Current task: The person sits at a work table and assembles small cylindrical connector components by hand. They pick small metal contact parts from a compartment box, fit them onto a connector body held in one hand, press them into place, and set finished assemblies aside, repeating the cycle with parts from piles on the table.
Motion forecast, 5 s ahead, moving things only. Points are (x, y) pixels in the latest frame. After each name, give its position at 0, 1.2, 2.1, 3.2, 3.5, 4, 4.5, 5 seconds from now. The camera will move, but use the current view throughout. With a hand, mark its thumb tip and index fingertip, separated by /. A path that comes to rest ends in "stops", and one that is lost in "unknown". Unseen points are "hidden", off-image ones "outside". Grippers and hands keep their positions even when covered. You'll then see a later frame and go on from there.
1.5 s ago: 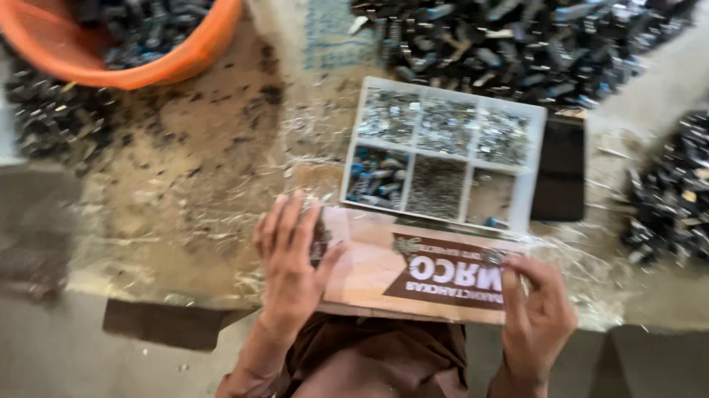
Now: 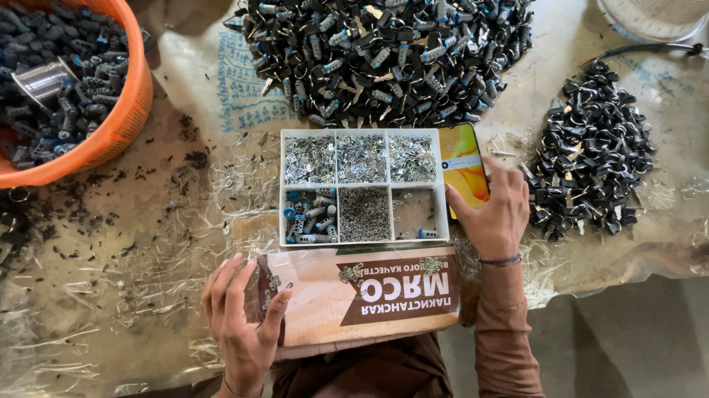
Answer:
grey lock cylinder with blue cap: hidden hidden hidden (309, 217) (374, 277) (365, 229) (362, 218) (365, 223)
right hand: (449, 188)/(486, 156) (373, 320)/(384, 294) (376, 319)/(386, 291) (369, 306)/(384, 280) (385, 282)/(384, 262) (398, 219)/(409, 207) (383, 211)/(380, 201) (381, 216)/(377, 216)

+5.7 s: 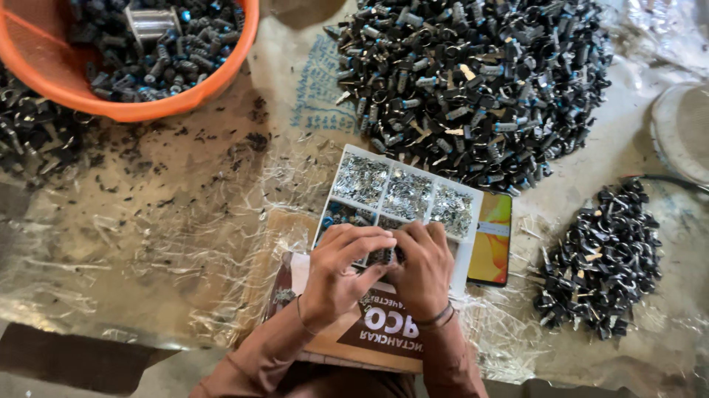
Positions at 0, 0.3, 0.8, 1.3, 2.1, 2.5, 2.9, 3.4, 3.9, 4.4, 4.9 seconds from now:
right hand: (392, 258)/(393, 236) (406, 250)/(406, 248) (399, 262)/(402, 254) (397, 241)/(402, 233) (399, 259)/(398, 253) (411, 256)/(407, 253) (396, 243)/(400, 230) (399, 251)/(405, 249) (398, 253)/(403, 245) (396, 240)/(403, 229) (410, 241)/(415, 234)

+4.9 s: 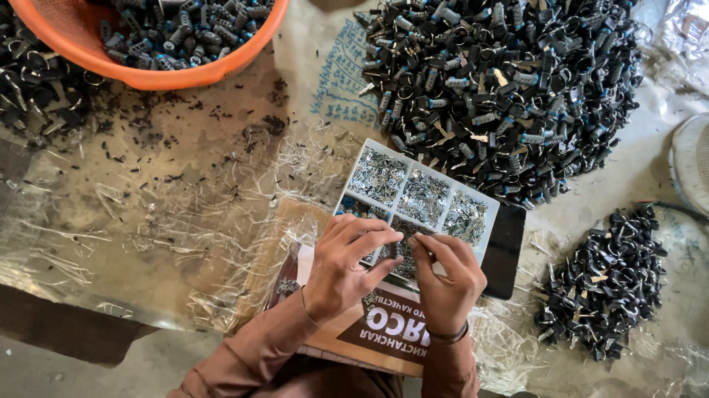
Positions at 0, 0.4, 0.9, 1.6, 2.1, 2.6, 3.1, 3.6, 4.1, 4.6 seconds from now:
right hand: (416, 243)/(423, 237) (407, 253)/(409, 251) (403, 252)/(408, 251) (406, 237)/(414, 233) (412, 256)/(420, 245) (412, 257)/(418, 250) (412, 258)/(421, 249) (422, 231)/(431, 229) (420, 254)/(419, 244) (413, 255)/(411, 256)

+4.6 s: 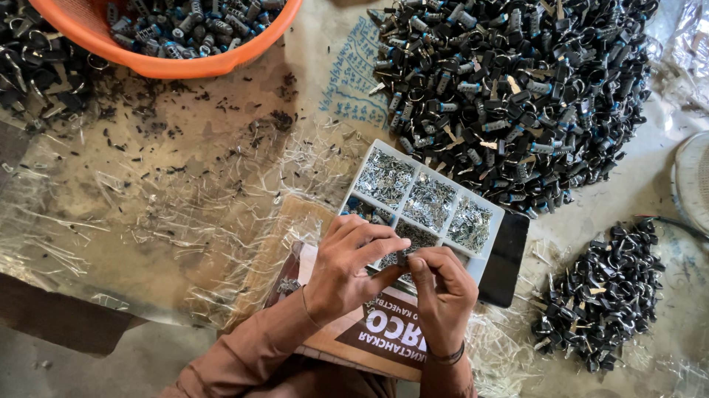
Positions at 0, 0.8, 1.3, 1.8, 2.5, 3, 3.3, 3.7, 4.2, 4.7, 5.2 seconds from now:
grey lock cylinder with blue cap: (401, 258) (392, 271) (370, 262) (374, 255) (357, 347) (359, 366) (365, 378) (323, 344) (353, 383) (355, 388) (353, 391)
black-headed keys on a ring: hidden hidden (543, 294) outside (393, 342) (414, 334) stops
left hand: (407, 266)/(405, 239) (396, 283)/(394, 255) (376, 280)/(372, 256) (380, 267)/(372, 241) (360, 358)/(359, 333) (358, 381)/(364, 352) (360, 388)/(370, 363) (329, 360)/(323, 328) (345, 394)/(358, 367) outside/(359, 372) outside/(356, 380)
right hand: (414, 259)/(412, 259) (413, 276)/(418, 269) (531, 293)/(547, 288) outside (377, 328)/(389, 324) (401, 326)/(404, 318) (391, 382)/(401, 366) (341, 356)/(374, 325) (380, 395)/(387, 394) (361, 384)/(371, 378) (362, 386)/(369, 369)

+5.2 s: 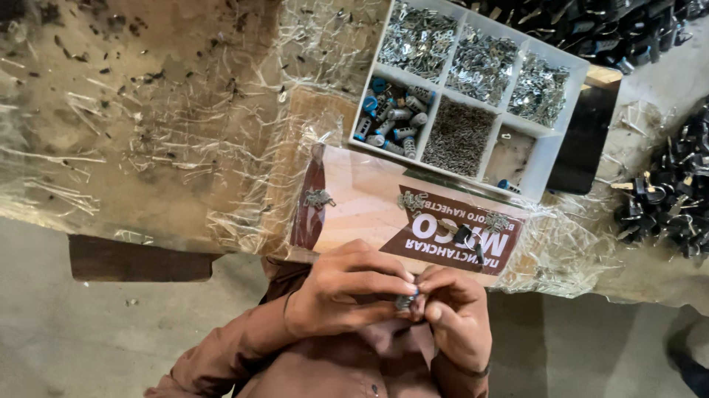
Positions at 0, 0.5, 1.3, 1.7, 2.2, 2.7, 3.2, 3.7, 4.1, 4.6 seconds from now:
grey lock cylinder with blue cap: (405, 301) (306, 258) (397, 289) (401, 294) (401, 297) (299, 247) (336, 256) (368, 277) (403, 290) (412, 298)
left hand: (402, 312)/(408, 290) (320, 273)/(296, 245) (393, 306)/(398, 271) (399, 310)/(401, 277) (398, 309)/(401, 281) (314, 262)/(289, 234) (346, 272)/(331, 239) (375, 294)/(368, 261) (398, 310)/(403, 276) (404, 308)/(412, 282)
right hand: (413, 296)/(419, 279) (359, 262)/(366, 233) (440, 281)/(448, 279) (410, 296)/(417, 291) (414, 300)/(417, 281) (333, 242)/(342, 203) (372, 271)/(397, 237) (403, 277)/(403, 274) (432, 290)/(439, 284) (417, 298)/(425, 298)

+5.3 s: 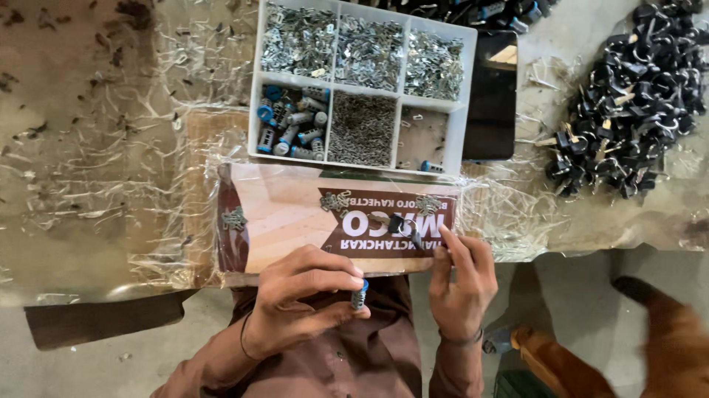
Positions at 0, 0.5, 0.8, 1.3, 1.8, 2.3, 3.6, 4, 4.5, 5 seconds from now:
grey lock cylinder with blue cap: (359, 294) (376, 294) (382, 297) (387, 302) (384, 308) (352, 298) (324, 285) (355, 297) (354, 295) (363, 300)
left hand: (363, 311)/(358, 281) (369, 310)/(375, 280) (373, 309)/(381, 284) (381, 319)/(386, 290) (378, 322)/(384, 295) (354, 320)/(347, 286) (331, 305)/(319, 272) (353, 314)/(351, 283) (354, 311)/(346, 281) (362, 311)/(361, 287)
right hand: (439, 244)/(445, 225) (416, 276)/(446, 244) (432, 265)/(437, 264) (399, 306)/(419, 306) (398, 305)/(399, 309) (372, 282)/(379, 265) (351, 281)/(357, 266) (379, 313)/(377, 307) (382, 298)/(390, 296) (376, 311)/(384, 296)

